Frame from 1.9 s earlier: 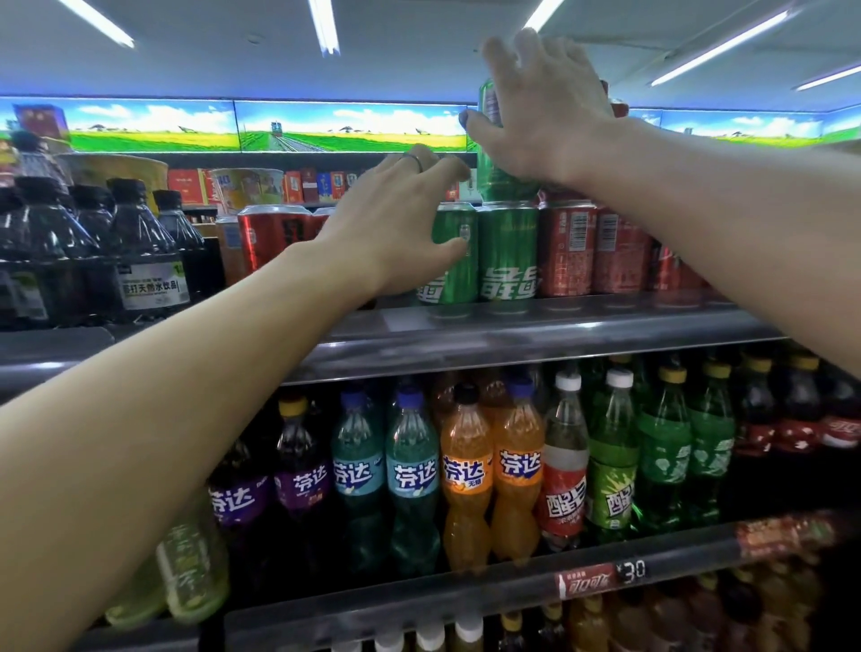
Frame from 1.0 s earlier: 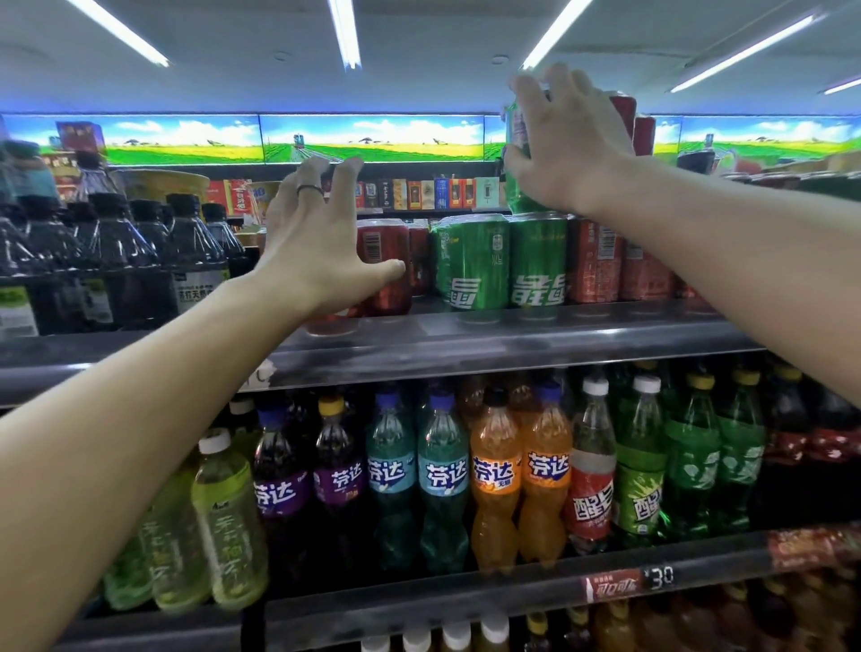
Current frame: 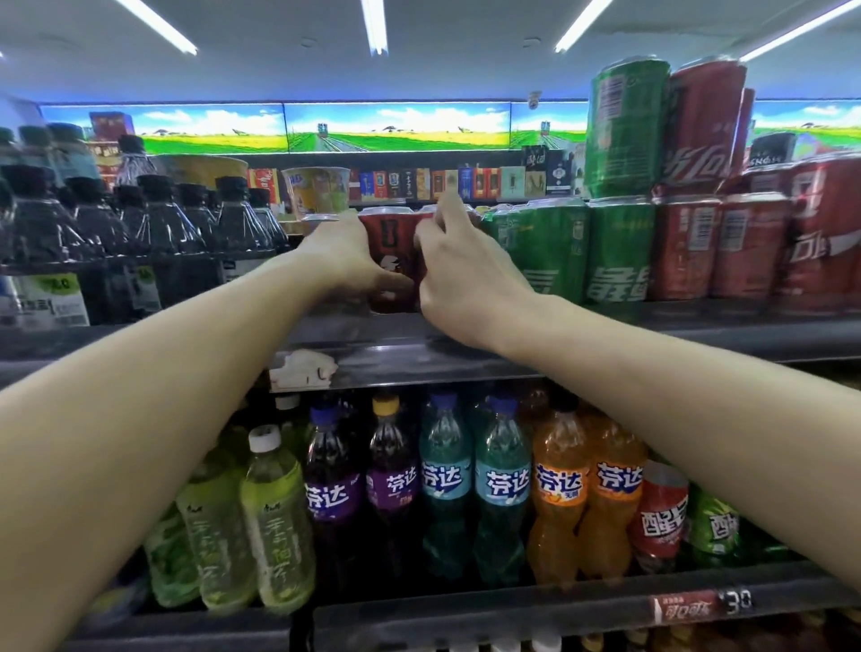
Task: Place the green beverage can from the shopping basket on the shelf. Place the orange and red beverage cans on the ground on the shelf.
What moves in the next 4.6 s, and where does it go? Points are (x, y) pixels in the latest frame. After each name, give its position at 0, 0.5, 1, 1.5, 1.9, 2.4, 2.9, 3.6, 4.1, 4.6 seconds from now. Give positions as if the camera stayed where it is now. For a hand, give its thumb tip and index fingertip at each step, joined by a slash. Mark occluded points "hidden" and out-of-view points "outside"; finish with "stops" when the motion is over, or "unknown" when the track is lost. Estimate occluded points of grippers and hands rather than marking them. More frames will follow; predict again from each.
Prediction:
red cola can: (390, 253) (418, 243) (422, 244) (400, 256) hidden hidden hidden hidden hidden hidden
red cola can: (430, 249) (466, 235) (468, 236) hidden hidden hidden hidden hidden hidden hidden
left hand: (412, 289)/(368, 265) (426, 269)/(397, 252) (429, 269)/(400, 253) (384, 272)/(367, 252) (421, 606)/(413, 592) outside outside outside outside outside
right hand: (434, 274)/(427, 252) (425, 273)/(442, 270) (425, 278)/(447, 262) (419, 250)/(407, 231) (440, 553)/(435, 526) outside outside outside outside outside

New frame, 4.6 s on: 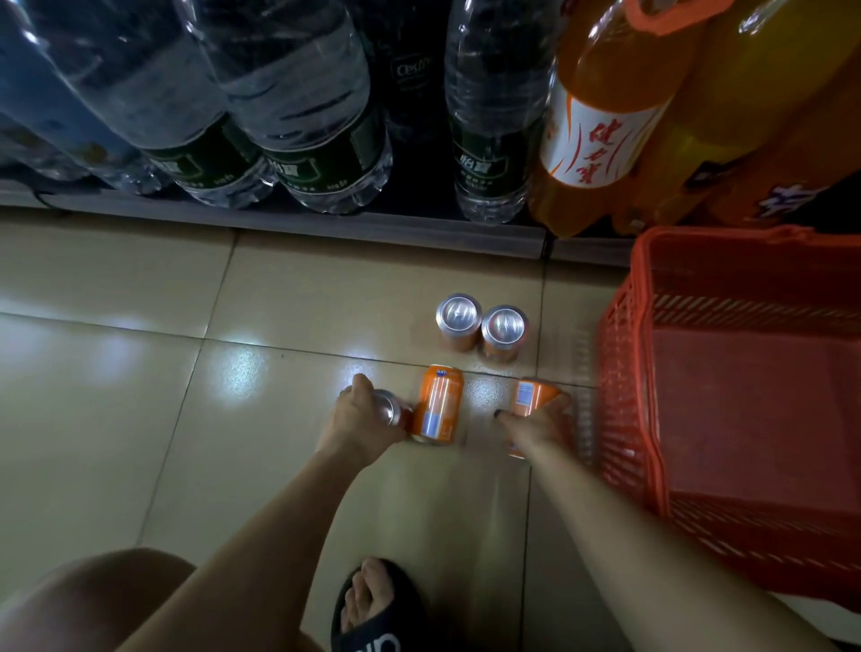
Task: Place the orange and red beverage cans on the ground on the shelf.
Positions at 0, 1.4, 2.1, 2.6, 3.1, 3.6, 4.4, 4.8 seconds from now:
red cola can: (391, 413) (418, 407) (346, 338) hidden hidden hidden hidden hidden
orange soda can: (437, 403) hidden (408, 189) hidden hidden hidden hidden hidden
orange soda can: (533, 410) (466, 408) (484, 320) hidden hidden hidden hidden hidden
left hand: (408, 432)/(371, 403) (437, 373)/(426, 374) (400, 265)/(399, 247) unknown
right hand: (487, 416)/(542, 405) (448, 379)/(441, 385) (427, 242)/(431, 217) unknown

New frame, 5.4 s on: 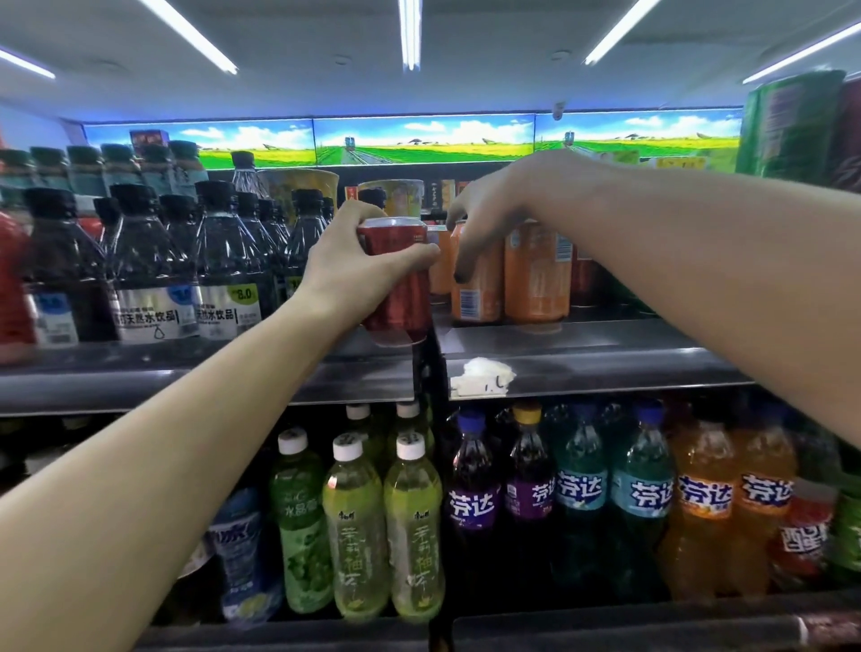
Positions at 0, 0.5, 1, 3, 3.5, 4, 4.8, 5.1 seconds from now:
red cola can: (397, 278) (397, 279) (397, 279) (397, 279) (397, 279) (398, 285) (593, 266) (603, 266)
orange soda can: (476, 273) (464, 227) (493, 151) hidden hidden (484, 267) stops
left hand: (435, 244)/(392, 220) (451, 250)/(394, 184) (469, 105)/(444, 174) unknown
right hand: (447, 283)/(446, 227) (448, 218)/(464, 167) (498, 119)/(543, 131) unknown

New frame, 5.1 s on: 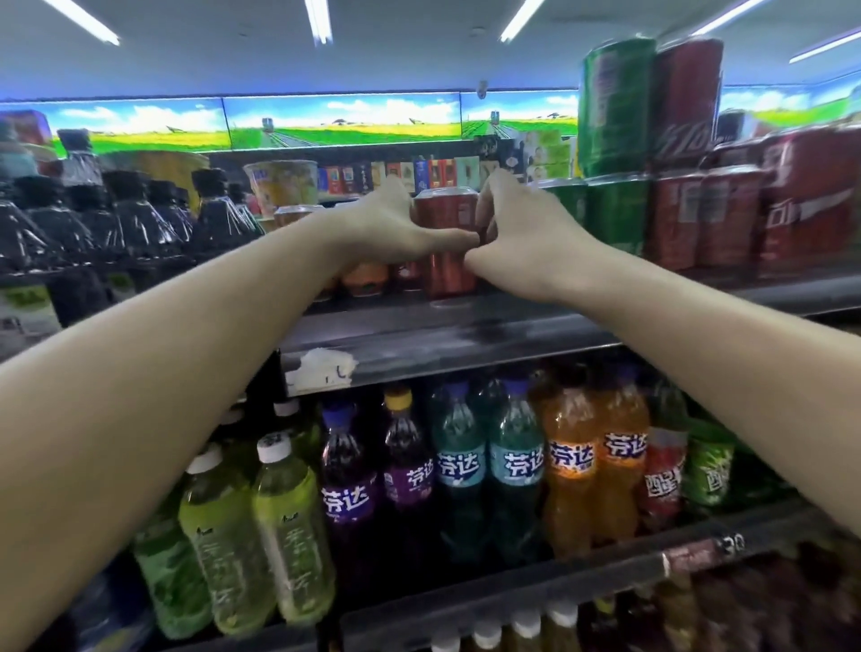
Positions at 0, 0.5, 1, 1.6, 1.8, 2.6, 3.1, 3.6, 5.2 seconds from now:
red cola can: (448, 242) (465, 235) (471, 234) hidden hidden hidden hidden hidden (447, 238)
orange soda can: hidden hidden hidden hidden outside outside outside outside (393, 167)
left hand: (481, 236)/(420, 247) (459, 249)/(442, 251) (443, 250)/(438, 243) (644, 601)/(634, 560) outside outside outside outside unknown
right hand: (475, 253)/(476, 223) (467, 269)/(464, 260) (467, 272)/(464, 265) (646, 512)/(619, 489) (694, 644)/(672, 620) outside outside outside (373, 142)/(378, 142)

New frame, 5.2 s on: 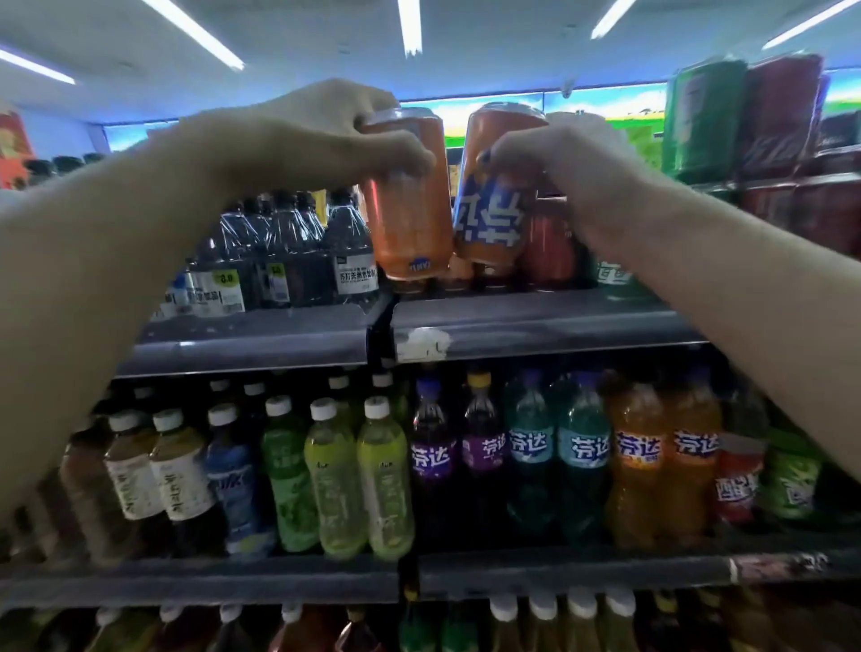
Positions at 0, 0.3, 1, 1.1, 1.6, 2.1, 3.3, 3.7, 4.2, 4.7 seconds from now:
orange soda can: hidden (402, 231) (406, 255) (407, 253) (405, 254) hidden hidden hidden hidden hidden
orange soda can: (496, 185) (460, 242) (456, 252) (454, 252) (449, 252) hidden hidden hidden hidden hidden
right hand: (484, 168)/(485, 166) (442, 235)/(460, 224) (446, 263)/(469, 262) (446, 262)/(466, 265) (462, 249)/(476, 250) (789, 481)/(764, 437) outside outside outside outside

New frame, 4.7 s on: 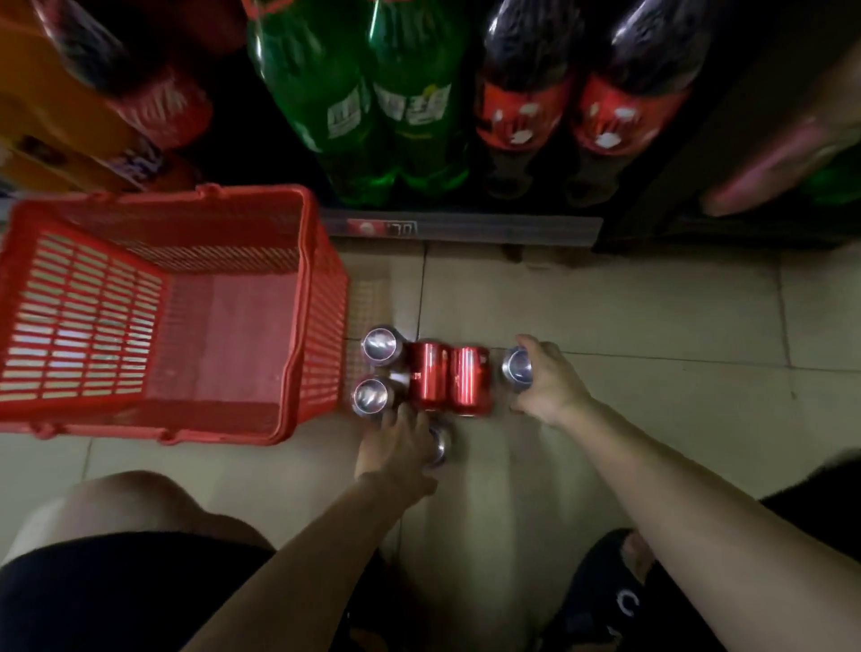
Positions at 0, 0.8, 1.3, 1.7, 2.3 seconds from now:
red cola can: (433, 444) (425, 431) (428, 434) (435, 466) hidden
red cola can: (518, 367) (510, 407) (498, 423) (495, 435) hidden
left hand: (438, 481)/(423, 414) (435, 450)/(418, 401) (442, 464)/(417, 411) (450, 500)/(433, 429) unknown
right hand: (517, 408)/(517, 342) (509, 434)/(509, 393) (502, 451)/(497, 406) (496, 456)/(494, 414) unknown

